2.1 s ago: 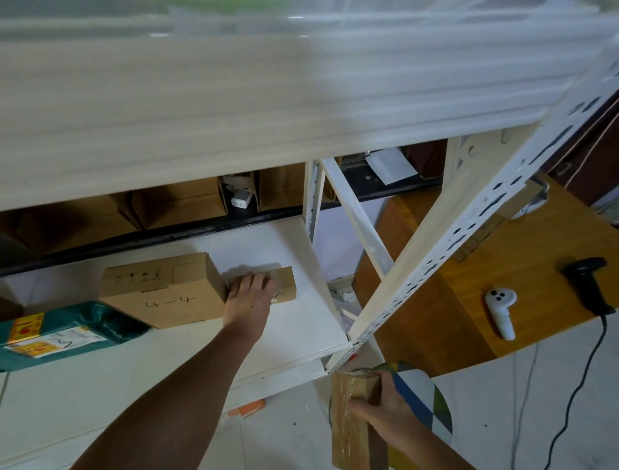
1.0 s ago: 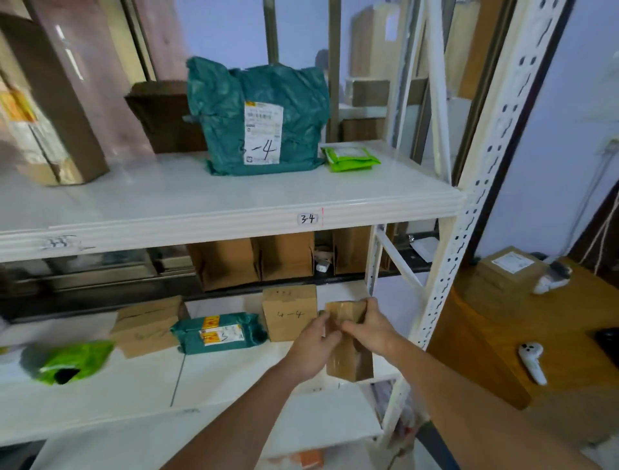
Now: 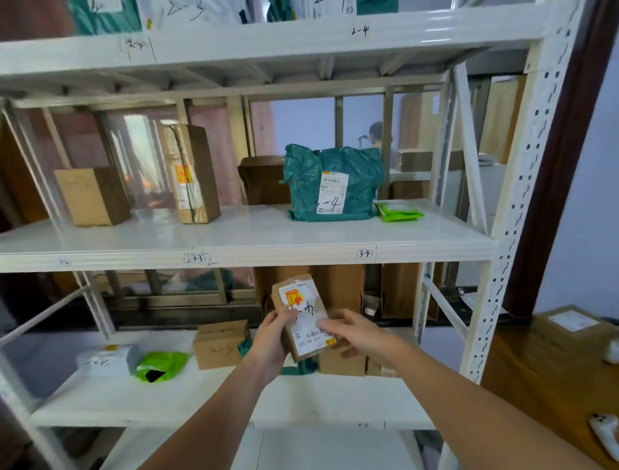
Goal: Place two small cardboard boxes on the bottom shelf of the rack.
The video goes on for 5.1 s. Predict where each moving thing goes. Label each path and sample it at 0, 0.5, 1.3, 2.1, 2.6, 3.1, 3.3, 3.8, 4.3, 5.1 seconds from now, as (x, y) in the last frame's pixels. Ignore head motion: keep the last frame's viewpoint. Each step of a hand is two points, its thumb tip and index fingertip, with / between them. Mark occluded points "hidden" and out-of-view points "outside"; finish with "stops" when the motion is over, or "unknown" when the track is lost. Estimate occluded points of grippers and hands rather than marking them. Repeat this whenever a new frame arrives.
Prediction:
small cardboard box with white and orange label: (303, 317) (331, 341) (355, 328) (406, 374) (418, 372) (428, 381) (429, 378) (423, 363) (418, 355) (419, 353)
left hand: (300, 314)/(296, 308) (315, 313)/(302, 301) (351, 325)/(339, 320) (405, 370)/(399, 369) (405, 357)/(407, 370) (420, 373)/(421, 380) (421, 369)/(423, 376) (416, 351)/(417, 365) (411, 344)/(411, 360) (407, 342)/(405, 358)
right hand: (317, 321)/(326, 316) (345, 347)/(343, 315) (370, 328)/(365, 323) (421, 379)/(418, 377) (424, 363)/(423, 364) (436, 376)/(433, 376) (438, 373)/(436, 374) (430, 353)/(429, 361) (426, 348)/(423, 351) (430, 336)/(438, 350)

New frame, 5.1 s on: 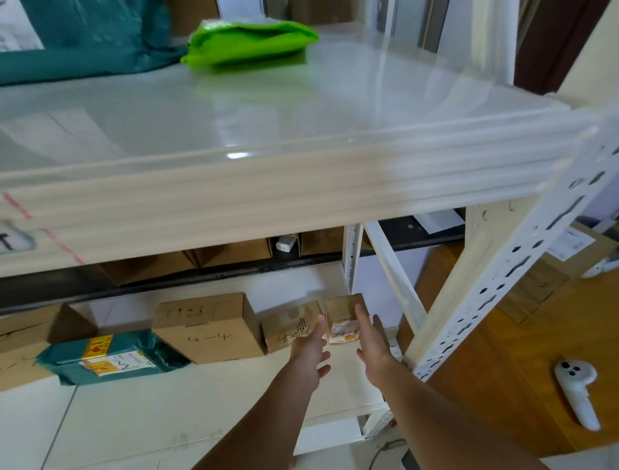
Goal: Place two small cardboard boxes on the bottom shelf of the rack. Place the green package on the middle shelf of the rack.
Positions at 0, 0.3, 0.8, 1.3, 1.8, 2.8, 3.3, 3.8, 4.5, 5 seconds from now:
left hand: (323, 315)/(322, 332) (310, 323)/(300, 340) outside/(207, 426) outside unknown
right hand: (359, 300)/(372, 309) (354, 307)/(366, 313) outside/(343, 391) outside outside unknown

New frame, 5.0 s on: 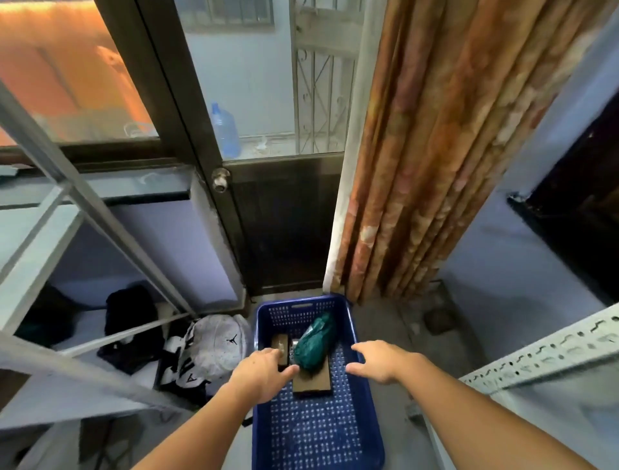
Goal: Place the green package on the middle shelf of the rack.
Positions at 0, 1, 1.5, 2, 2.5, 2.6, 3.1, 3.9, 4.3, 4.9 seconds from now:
green plastic package marked 3-2: (314, 342) (314, 342) (314, 342) (314, 341) (313, 341) (311, 339) (304, 278) (305, 129) (371, 130) outside
left hand: (299, 363)/(279, 351) (301, 367)/(286, 366) (308, 372)/(294, 371) (295, 342)/(300, 344) (305, 349)/(310, 349) (303, 347)/(307, 349) (288, 287)/(283, 298) (271, 84)/(291, 120) (334, 85)/(352, 110) outside
right hand: (345, 364)/(354, 341) (323, 377)/(330, 366) (322, 374)/(333, 371) (320, 342)/(326, 346) (311, 343)/(314, 345) (311, 342)/(313, 343) (311, 283)/(302, 287) (338, 82)/(311, 124) (409, 69)/(378, 105) outside

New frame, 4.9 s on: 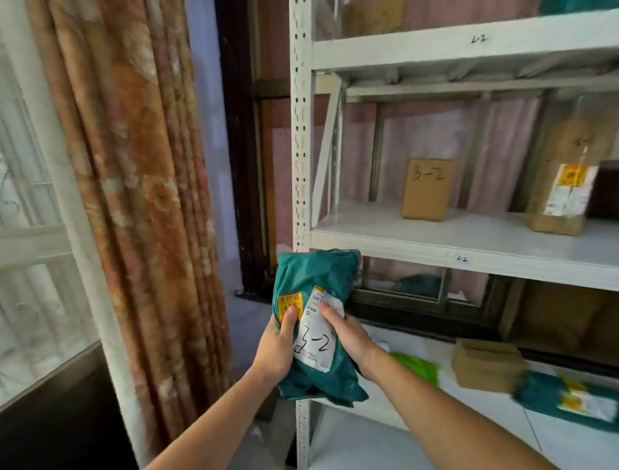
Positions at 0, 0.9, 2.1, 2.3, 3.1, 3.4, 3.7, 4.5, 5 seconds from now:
green plastic package marked 3-2: (315, 325) (496, 367) (381, 194) (367, 191) (366, 196) (365, 193) (369, 193) stops
left hand: (294, 304)/(302, 307) (483, 339)/(486, 347) (372, 179)/(371, 184) (356, 186)/(359, 183) (354, 191)/(352, 197) (352, 190)/(349, 194) (353, 190)/(350, 197) (354, 192)/(353, 202) (353, 189)/(353, 195)
right hand: (316, 303)/(309, 311) (518, 348)/(505, 354) (390, 178)/(382, 183) (374, 180)/(368, 186) (372, 191)/(376, 196) (372, 191)/(376, 194) (370, 191)/(372, 197) (372, 193)/(371, 193) (375, 195)/(378, 193)

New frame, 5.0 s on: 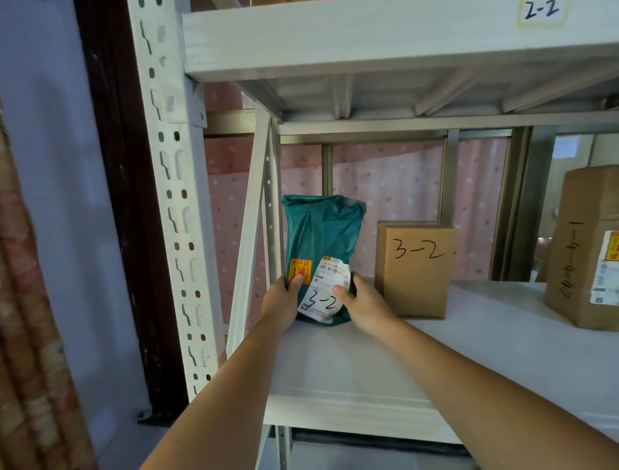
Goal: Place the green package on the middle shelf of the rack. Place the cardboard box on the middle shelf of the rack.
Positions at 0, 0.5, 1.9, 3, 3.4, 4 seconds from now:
green plastic package marked 3-2: (322, 259) (320, 256) hidden (311, 442) stops
left hand: (299, 273)/(299, 279) (294, 276)/(282, 275) outside/(455, 446) unknown
right hand: (334, 285)/(337, 276) (338, 301)/(344, 287) outside unknown

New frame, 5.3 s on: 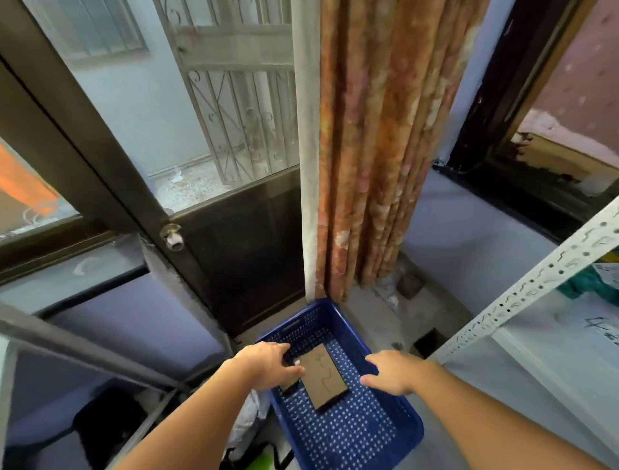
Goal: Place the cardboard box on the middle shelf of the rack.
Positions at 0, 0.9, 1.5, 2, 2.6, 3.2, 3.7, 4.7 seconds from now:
flat cardboard box marked 3-2: (321, 375) (321, 375) (320, 375) (323, 368) (323, 301) (358, 115) (500, 47) hidden
left hand: (307, 367)/(287, 343) (303, 364)/(296, 353) (317, 367)/(306, 346) (313, 348)/(301, 353) (292, 285)/(296, 299) (290, 84)/(308, 121) outside/(412, 38) unknown
right hand: (360, 376)/(369, 351) (333, 393)/(344, 387) (330, 389)/(339, 395) (339, 369)/(347, 370) (358, 298)/(359, 298) (437, 98)/(430, 119) outside unknown

